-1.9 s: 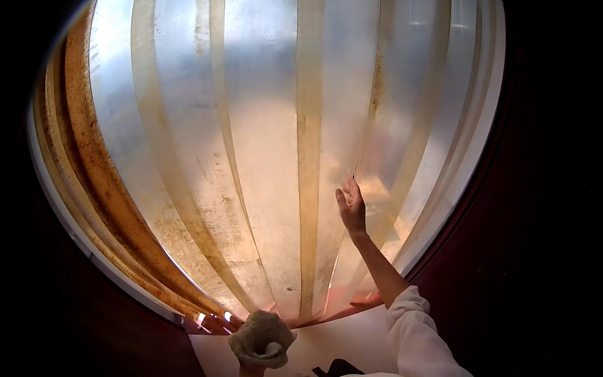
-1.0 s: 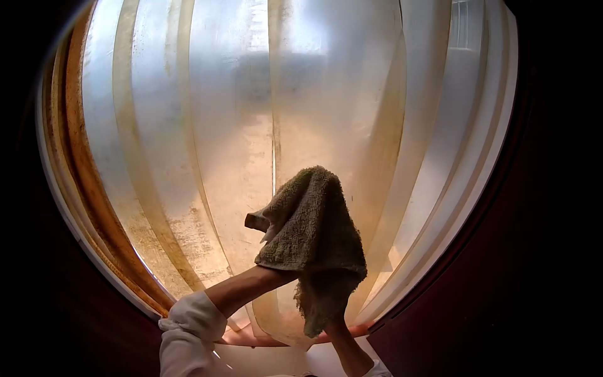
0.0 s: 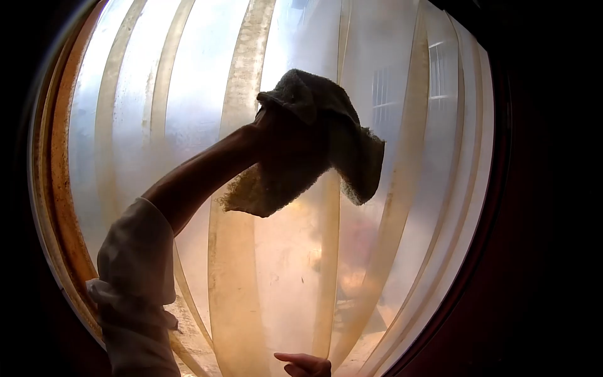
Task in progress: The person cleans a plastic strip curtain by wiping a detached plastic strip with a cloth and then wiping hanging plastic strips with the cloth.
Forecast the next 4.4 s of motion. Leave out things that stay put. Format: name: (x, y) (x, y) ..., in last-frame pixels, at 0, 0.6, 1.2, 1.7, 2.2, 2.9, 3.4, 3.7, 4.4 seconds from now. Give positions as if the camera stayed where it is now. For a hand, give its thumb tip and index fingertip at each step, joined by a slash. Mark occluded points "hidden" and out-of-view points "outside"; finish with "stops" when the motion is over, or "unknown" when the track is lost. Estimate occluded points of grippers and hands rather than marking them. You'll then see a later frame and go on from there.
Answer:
olive green cloth: (306, 137) (285, 90) (239, 278) (310, 64) (267, 78) (243, 227) (262, 349) (317, 227) (343, 309)
translucent yellowish plastic curtain strip: (281, 198) (287, 183) (298, 179) (277, 168) (283, 176) (293, 190) (285, 185) (281, 177) (298, 181)
left hand: (318, 122)/(312, 106) (317, 95)/(320, 78) (244, 277)/(255, 256) (326, 108)/(361, 76) (250, 103)/(260, 70) (249, 223)/(245, 202) (231, 314)/(258, 327) (277, 159)/(322, 180) (339, 250)/(356, 266)
right hand: (286, 366)/(280, 355) (309, 337)/(305, 332) (318, 343)/(311, 347) (290, 341)/(288, 350) (298, 328)/(296, 337) (305, 323)/(304, 332) (328, 337)/(309, 343) (311, 345)/(300, 360) (315, 331)/(315, 345)

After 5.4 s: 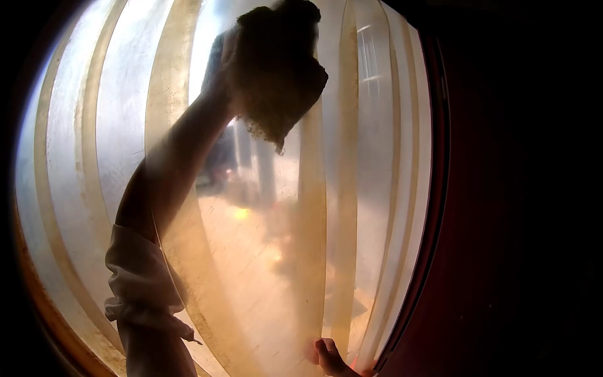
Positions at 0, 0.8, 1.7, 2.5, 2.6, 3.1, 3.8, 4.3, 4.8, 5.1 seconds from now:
olive green cloth: (278, 68) (319, 344) outside outside (278, 345) outside (244, 335) outside outside (203, 293)
translucent yellowish plastic curtain strip: (240, 174) (258, 239) (307, 315) (317, 311) (342, 328) (304, 298) (343, 297) (313, 289) (307, 301) (324, 307)
left hand: (311, 39)/(309, 29) (330, 342)/(329, 331) outside outside (353, 362)/(358, 348) outside (252, 285)/(258, 256) outside outside/(162, 362) (216, 240)/(214, 231)
right hand: (316, 340)/(315, 356) outside/(307, 375) outside outside outside outside outside outside outside outside

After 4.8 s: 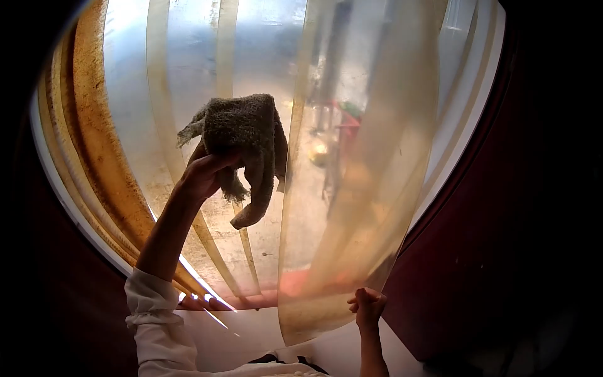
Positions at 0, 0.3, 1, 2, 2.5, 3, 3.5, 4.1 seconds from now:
olive green cloth: (240, 141) (306, 86) (293, 294) (298, 292) (309, 227) (289, 331) (297, 371) outside
translucent yellowish plastic curtain strip: (358, 141) (369, 151) (369, 167) (363, 201) (369, 212) (358, 229) (366, 244) (368, 285)
left hand: (233, 149)/(247, 128) (339, 51)/(331, 53) (305, 288)/(302, 282) (312, 288)/(308, 278) (306, 235)/(330, 221) (301, 332)/(300, 325) (311, 368)/(308, 366) outside/(400, 374)
right hand: (360, 286)/(354, 302) (358, 286)/(353, 303) (365, 283)/(358, 301) (363, 286)/(354, 306) (366, 295)/(359, 313) (368, 306)/(359, 320) (357, 351)/(354, 345) outside

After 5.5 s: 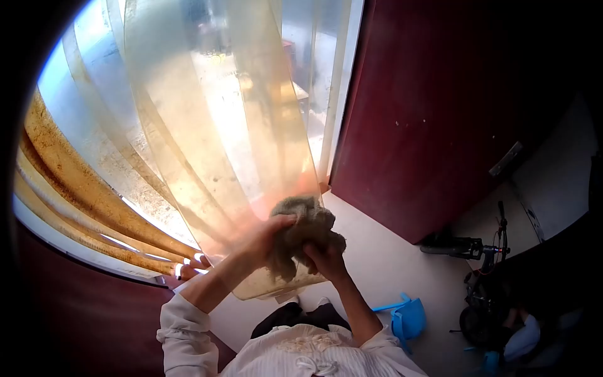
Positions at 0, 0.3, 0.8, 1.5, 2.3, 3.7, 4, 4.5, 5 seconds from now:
olive green cloth: (303, 231) (294, 179) (279, 185) (293, 241) (284, 230) (282, 242) (272, 167) (222, 244) (193, 222)
translucent yellowish plastic curtain strip: (221, 118) (232, 106) (241, 112) (239, 125) (243, 111) (244, 114) (293, 102) (267, 120) (277, 121)
left hand: (287, 213)/(306, 211) (264, 193)/(296, 198) (275, 201)/(299, 199) (297, 234)/(306, 208) (264, 220)/(283, 216) (297, 252)/(300, 234) (305, 206)/(305, 192) (225, 266)/(233, 253) (170, 240)/(176, 211)
right hand: (304, 245)/(304, 253) (310, 238)/(313, 257) (307, 238)/(310, 252) (319, 239)/(324, 256) (315, 222)/(323, 242) (307, 237)/(302, 238) (329, 224)/(315, 237) (326, 216)/(319, 230) (336, 216)/(328, 228)

